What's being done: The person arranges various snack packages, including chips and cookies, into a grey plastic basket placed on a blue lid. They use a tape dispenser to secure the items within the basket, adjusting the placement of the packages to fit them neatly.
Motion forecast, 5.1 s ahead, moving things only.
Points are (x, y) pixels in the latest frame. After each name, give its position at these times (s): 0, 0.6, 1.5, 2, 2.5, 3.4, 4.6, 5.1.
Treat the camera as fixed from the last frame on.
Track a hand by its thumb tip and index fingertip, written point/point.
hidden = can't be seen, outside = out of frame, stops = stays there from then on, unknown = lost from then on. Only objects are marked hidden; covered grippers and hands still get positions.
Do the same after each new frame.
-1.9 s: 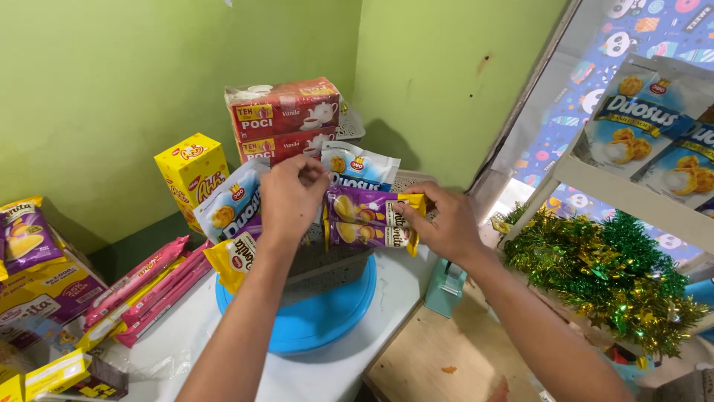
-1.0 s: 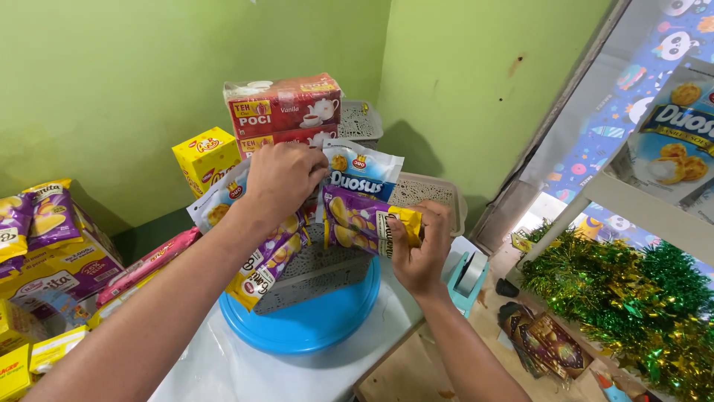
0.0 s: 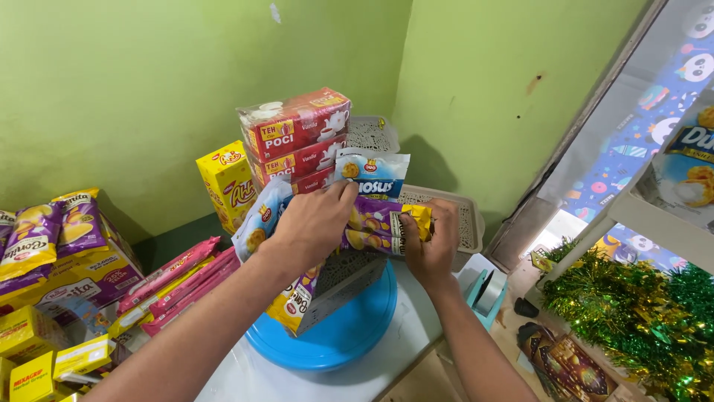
grey plastic basket with snacks and tea boxes: (337, 279) (339, 275) (331, 281) (304, 287) (303, 287) (300, 286) (306, 282) (304, 281)
pair of purple and yellow Bonita cookie packs: (382, 227) (377, 216) (382, 250) (368, 275) (370, 275) (366, 284) stops
blue and white Duosus snack pouch: (371, 179) (363, 173) (385, 199) (383, 218) (384, 218) (384, 227) stops
left hand: (340, 208)/(354, 187) (333, 232)/(351, 188) (358, 343)/(330, 287) (362, 331)/(341, 287) (360, 332)/(341, 285) (367, 329)/(329, 286) (359, 352)/(323, 280) (369, 338)/(330, 283)
right hand: (406, 215)/(421, 207) (407, 199)/(412, 191) (420, 236)/(434, 234) (408, 281)/(422, 276) (428, 305)/(407, 250) (392, 281)/(390, 266) (387, 286)/(391, 278) (370, 295)/(384, 255)

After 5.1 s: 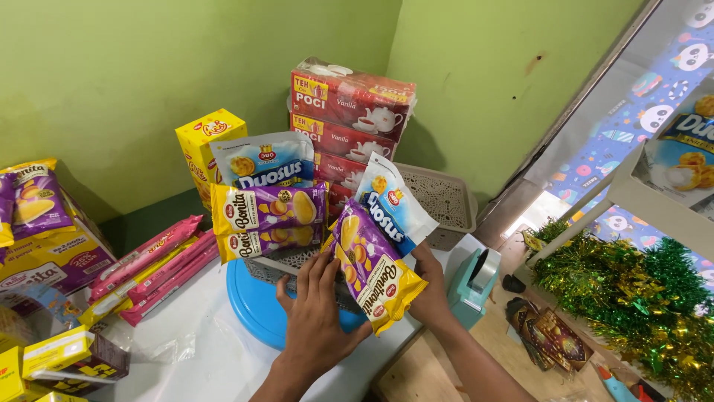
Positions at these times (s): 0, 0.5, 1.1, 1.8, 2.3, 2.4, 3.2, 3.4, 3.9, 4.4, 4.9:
pair of purple and yellow Bonita cookie packs: (371, 265) (370, 264) (367, 268) (324, 280) (325, 280) (328, 280) (333, 277) (331, 278) (330, 281) stops
blue and white Duosus snack pouch: (393, 208) (393, 207) (392, 213) (366, 236) (362, 229) (362, 228) (370, 232) (369, 232) (370, 235) stops
left hand: (378, 318)/(338, 264) (363, 306)/(336, 267) (364, 308)/(334, 266) (353, 311)/(314, 266) (351, 298)/(315, 267) (357, 298)/(317, 265) (354, 304)/(319, 256) stops
right hand: (381, 275)/(394, 234) (384, 276)/(397, 234) (379, 291)/(384, 269) (363, 302)/(367, 287) (361, 303)/(364, 281) (361, 301)/(367, 280) (384, 309)/(395, 281) (443, 298)/(448, 289) (491, 294)/(487, 302) (481, 289)/(486, 313) (479, 293)/(475, 300)

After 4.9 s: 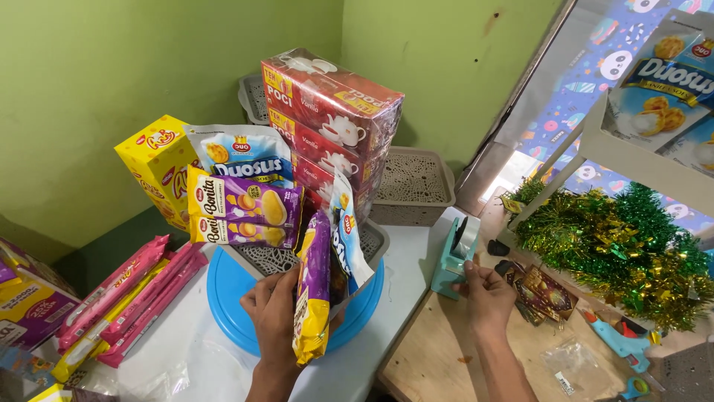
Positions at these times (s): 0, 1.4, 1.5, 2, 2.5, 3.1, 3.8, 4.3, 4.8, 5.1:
blue and white Duosus snack pouch: (347, 232) (341, 233) (340, 232) (331, 229) (338, 226) (338, 227) (346, 225) (348, 224) stops
right hand: (467, 264)/(464, 271) (451, 293)/(447, 294) (457, 292)/(449, 292) (382, 231)/(379, 230) (364, 228)/(361, 217) (363, 213)/(405, 199) (354, 288)/(362, 287) (346, 290)/(357, 289) (364, 296)/(368, 290) (467, 253)/(472, 252)

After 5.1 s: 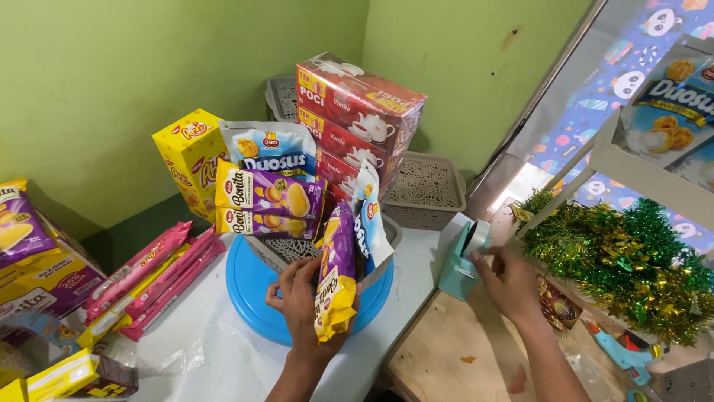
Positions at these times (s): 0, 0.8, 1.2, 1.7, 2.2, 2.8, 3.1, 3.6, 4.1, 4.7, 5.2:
left hand: (358, 289)/(318, 260) (355, 292)/(322, 267) (361, 306)/(320, 267) (360, 296)/(322, 271) (358, 285)/(323, 275) (360, 307)/(318, 296) (371, 282)/(319, 295) (365, 282)/(324, 283) (348, 277)/(320, 270) (353, 280)/(321, 274) (357, 280)/(319, 274)
right hand: (475, 255)/(480, 256) (478, 269)/(475, 279) (478, 271)/(471, 285) (464, 282)/(464, 292) (465, 282)/(464, 295) (464, 282)/(464, 294) (465, 283)/(465, 295) (464, 282)/(463, 295) (464, 282)/(462, 296) (463, 281)/(462, 298) (464, 282)/(467, 301)

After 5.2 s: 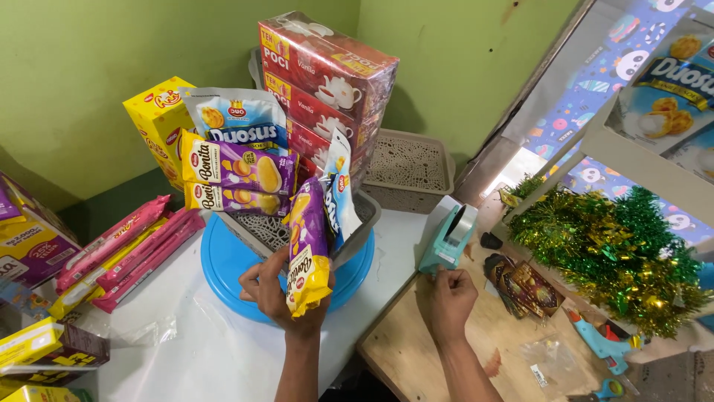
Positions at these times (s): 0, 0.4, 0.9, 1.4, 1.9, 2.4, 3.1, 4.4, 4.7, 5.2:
pair of purple and yellow Bonita cookie packs: (308, 246) (305, 245) (304, 246) (304, 246) (306, 247) (306, 247) (310, 248) (328, 243) stops
teal tape dispenser: (447, 238) (450, 237) (450, 237) (450, 237) (450, 237) (450, 237) (450, 237) (442, 246) (453, 265) (463, 276)
left hand: (326, 260)/(287, 253) (331, 264)/(289, 256) (329, 260)/(287, 255) (332, 257)/(288, 257) (323, 258)/(288, 256) (338, 273)/(288, 255) (327, 283)/(295, 261) (433, 281)/(411, 254) (448, 302)/(431, 292) (463, 286)/(452, 293)
right hand: (443, 266)/(445, 285) (420, 287)/(413, 290) (342, 275)/(342, 282) (336, 263)/(325, 267) (329, 261)/(351, 254) (328, 256)/(364, 244) (333, 265)/(370, 250) (473, 214)/(458, 215) (482, 229)/(471, 228) (485, 239)/(473, 247)

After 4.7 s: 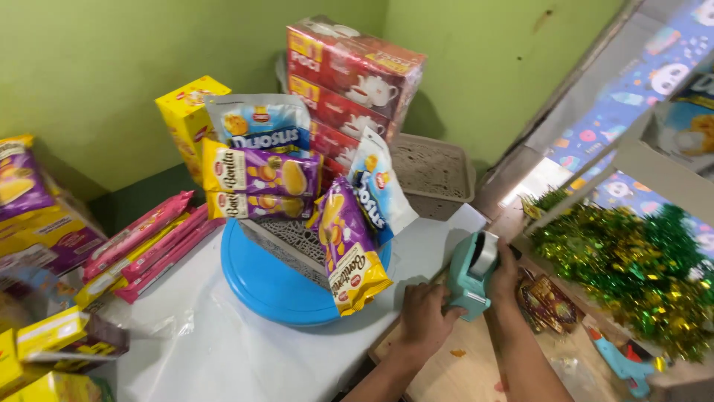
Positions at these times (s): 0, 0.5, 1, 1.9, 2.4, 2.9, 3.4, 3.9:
teal tape dispenser: (472, 275) (482, 286) (483, 289) (476, 284) (477, 285) (476, 285) (481, 289) (462, 290)
left hand: (466, 311)/(449, 300) (484, 297)/(471, 303) (496, 298)/(489, 307) (477, 320)/(477, 333) (480, 314)/(465, 334) (475, 316)/(461, 320) (484, 336)/(457, 332) (353, 373)/(343, 349)
right hand: (503, 240)/(492, 238) (506, 250)/(493, 257) (499, 252)/(494, 252) (489, 266)/(491, 245) (499, 262)/(494, 250) (501, 263)/(497, 251) (497, 262)/(493, 248) (479, 311)/(520, 275)

